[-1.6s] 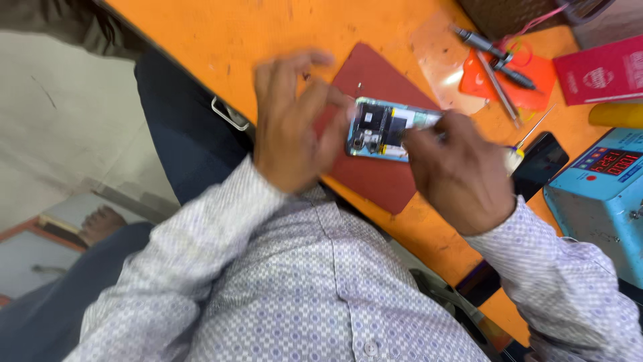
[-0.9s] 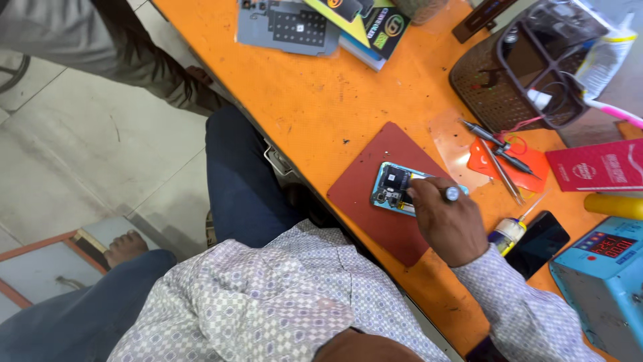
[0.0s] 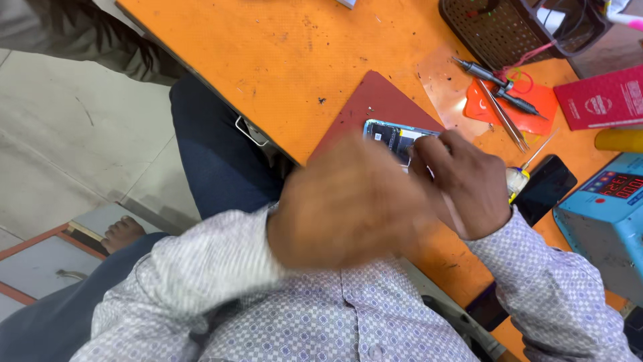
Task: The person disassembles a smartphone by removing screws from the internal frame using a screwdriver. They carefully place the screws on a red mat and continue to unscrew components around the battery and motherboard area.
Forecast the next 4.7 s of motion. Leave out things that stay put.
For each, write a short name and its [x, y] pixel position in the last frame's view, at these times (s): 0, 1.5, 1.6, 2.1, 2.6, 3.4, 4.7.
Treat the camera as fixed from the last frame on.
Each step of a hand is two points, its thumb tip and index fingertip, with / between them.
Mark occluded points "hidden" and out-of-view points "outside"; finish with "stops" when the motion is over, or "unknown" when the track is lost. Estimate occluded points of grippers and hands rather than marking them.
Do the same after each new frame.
opened light blue smartphone: [406, 147] [416, 152] [415, 152] [410, 153] [411, 155] [421, 230] [423, 149]
dark precision screwdriver: [420, 153] [443, 134] [439, 134] [433, 134] [435, 130] [440, 209] [439, 125]
left hand: [327, 166]/[329, 144] [378, 133]/[389, 124] [369, 127]/[387, 115] [364, 122]/[379, 105] [362, 123]/[380, 102] [403, 210]/[409, 198] [384, 119]/[397, 102]
right hand: [409, 166]/[412, 149] [438, 136]/[447, 133] [435, 135]/[444, 130] [429, 139]/[436, 132] [424, 143]/[430, 134] [432, 221]/[432, 209] [433, 130]/[444, 122]

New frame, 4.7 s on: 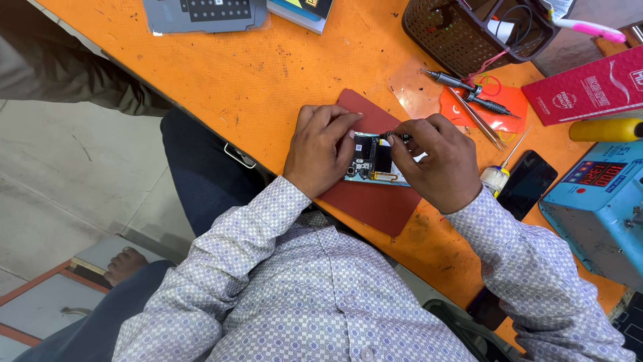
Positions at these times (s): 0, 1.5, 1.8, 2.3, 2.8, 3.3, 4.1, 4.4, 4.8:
opened light blue smartphone: [387, 160] [383, 161] [381, 160] [380, 160] [377, 161] [371, 162] [371, 163] [374, 163] [379, 162]
dark precision screwdriver: [397, 137] [390, 131] [387, 131] [393, 130] [376, 143] [372, 138] [373, 133] [370, 141] [375, 135]
left hand: [348, 136]/[357, 120] [346, 140]/[355, 128] [346, 141]/[356, 128] [352, 139]/[354, 128] [338, 125]/[342, 117] [336, 129]/[340, 119] [335, 152]/[342, 136] [340, 154]/[342, 137] [332, 141]/[338, 123]
right hand: [392, 142]/[400, 134] [387, 141]/[381, 126] [388, 145]/[379, 127] [388, 139]/[391, 130] [370, 149]/[375, 139] [365, 153]/[378, 146] [366, 151]/[360, 137] [367, 147]/[368, 136] [374, 142]/[378, 131]

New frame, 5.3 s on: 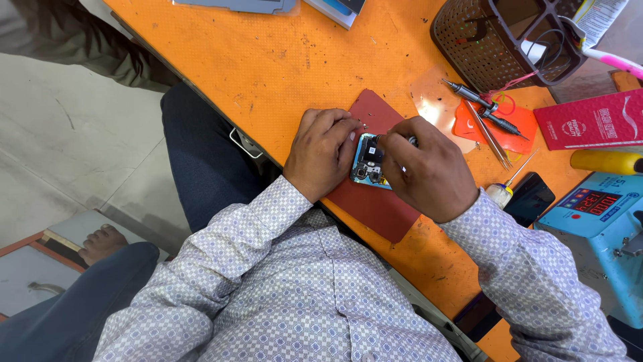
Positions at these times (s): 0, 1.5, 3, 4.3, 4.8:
dark precision screwdriver: [399, 141] [394, 130] [393, 162] [388, 153] [399, 157]
left hand: [353, 137]/[357, 123] [352, 144]/[360, 130] [351, 139]/[360, 125] [345, 167]/[358, 152] [350, 171]/[357, 154]
right hand: [389, 158]/[387, 146] [388, 145]/[384, 128] [378, 176]/[378, 165] [384, 174]/[374, 157] [384, 170]/[385, 160]

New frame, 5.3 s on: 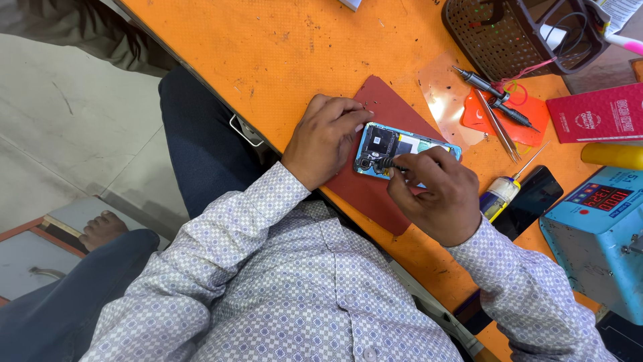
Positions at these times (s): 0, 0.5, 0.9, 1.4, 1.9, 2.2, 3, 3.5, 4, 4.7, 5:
opened light blue smartphone: [407, 155] [407, 151] [406, 151] [406, 151] [404, 149] [405, 150] [401, 153] [404, 154] [403, 155] [411, 154] [389, 158]
dark precision screwdriver: [397, 165] [393, 172] [400, 166] [390, 161] [390, 158] [390, 158] [418, 149] [423, 133] [424, 130] [516, 174] [478, 170]
left hand: [354, 128]/[368, 115] [354, 129]/[365, 115] [354, 129]/[365, 115] [351, 141]/[363, 126] [351, 176]/[356, 151] [351, 175]/[356, 150] [359, 147]/[362, 138] [363, 125]/[376, 113] [381, 130]/[383, 118] [396, 184]/[431, 139] [382, 190]/[394, 143]
right hand: [395, 171]/[400, 161] [382, 186]/[379, 174] [375, 177]/[382, 164] [375, 182]/[373, 170] [381, 179]/[370, 162] [380, 179]/[372, 164] [415, 154]/[420, 146] [423, 139]/[428, 130] [424, 134]/[431, 128] [519, 176]/[526, 177] [482, 175]/[493, 172]

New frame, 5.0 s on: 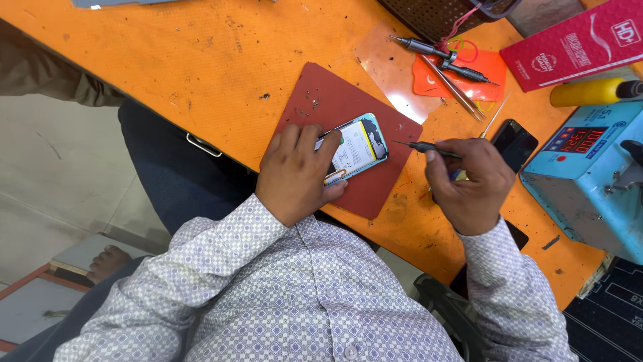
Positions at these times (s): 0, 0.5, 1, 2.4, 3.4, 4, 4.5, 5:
opened light blue smartphone: [340, 154] [338, 157] [339, 156] [324, 160] [330, 163] [329, 165] [326, 161] [325, 162]
dark precision screwdriver: [430, 148] [405, 139] [412, 133] [392, 134] [394, 142] [390, 142] [382, 142] [380, 140]
left hand: [341, 186]/[339, 138] [342, 190]/[340, 136] [350, 188]/[350, 137] [357, 166]/[355, 140] [343, 149]/[351, 136] [320, 128]/[331, 110] [345, 154]/[348, 133] [350, 160]/[351, 135]
right hand: [435, 152]/[445, 147] [406, 145]/[411, 137] [388, 137]/[418, 143] [377, 148]/[378, 138] [387, 144]/[395, 137] [382, 152]/[386, 143] [376, 153]/[368, 144] [380, 148]/[374, 138]

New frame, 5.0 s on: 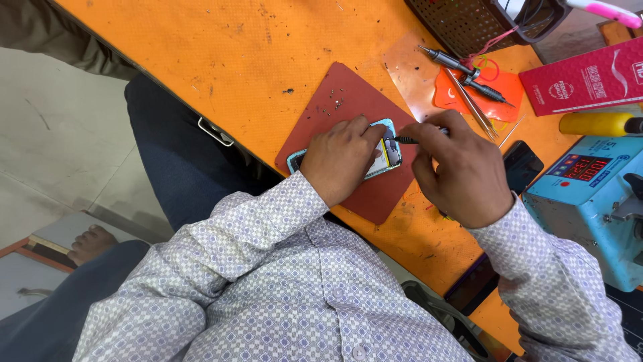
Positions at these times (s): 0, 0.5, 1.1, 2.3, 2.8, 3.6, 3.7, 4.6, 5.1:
dark precision screwdriver: [414, 139] [421, 137] [413, 139] [423, 131] [413, 125] [414, 114] [406, 121] [409, 120] [421, 116]
left hand: [376, 156]/[380, 132] [374, 153]/[382, 132] [375, 153]/[382, 135] [361, 138]/[370, 124] [374, 148]/[369, 122] [369, 147]/[377, 122] stops
right hand: [413, 146]/[408, 136] [409, 147]/[415, 138] [411, 145]/[409, 137] [422, 133]/[433, 129] [413, 137]/[412, 130] [405, 130]/[401, 119] [406, 133]/[406, 119] [398, 128]/[414, 123] [407, 128]/[426, 126]

